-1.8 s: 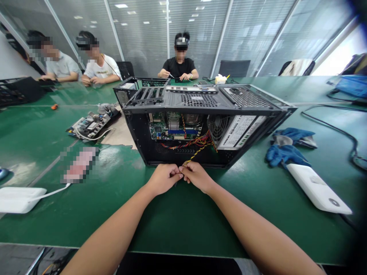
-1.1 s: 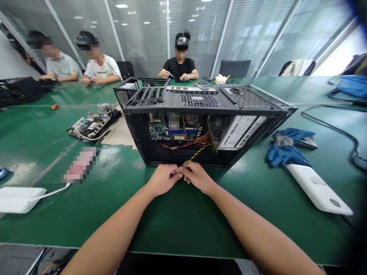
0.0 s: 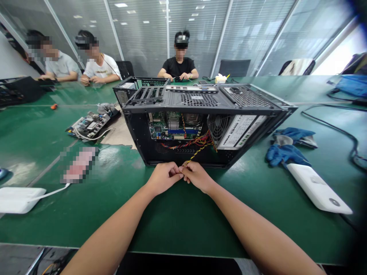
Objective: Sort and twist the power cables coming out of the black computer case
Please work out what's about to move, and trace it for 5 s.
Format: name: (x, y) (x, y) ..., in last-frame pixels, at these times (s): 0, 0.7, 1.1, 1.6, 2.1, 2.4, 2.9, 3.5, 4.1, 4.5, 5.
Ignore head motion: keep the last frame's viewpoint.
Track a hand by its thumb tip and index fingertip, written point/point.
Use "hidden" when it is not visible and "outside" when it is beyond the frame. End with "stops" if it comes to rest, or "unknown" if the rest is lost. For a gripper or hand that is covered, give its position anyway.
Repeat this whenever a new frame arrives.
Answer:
right hand: (179, 169)/(181, 173) (179, 169)/(182, 173) (179, 169)/(182, 173) (179, 169)/(182, 174) (179, 169)/(182, 173) (179, 168)/(182, 174) (179, 169)/(182, 173) (179, 169)/(182, 173) (179, 169)/(182, 174) (180, 164)/(182, 171) (182, 160)/(186, 168)

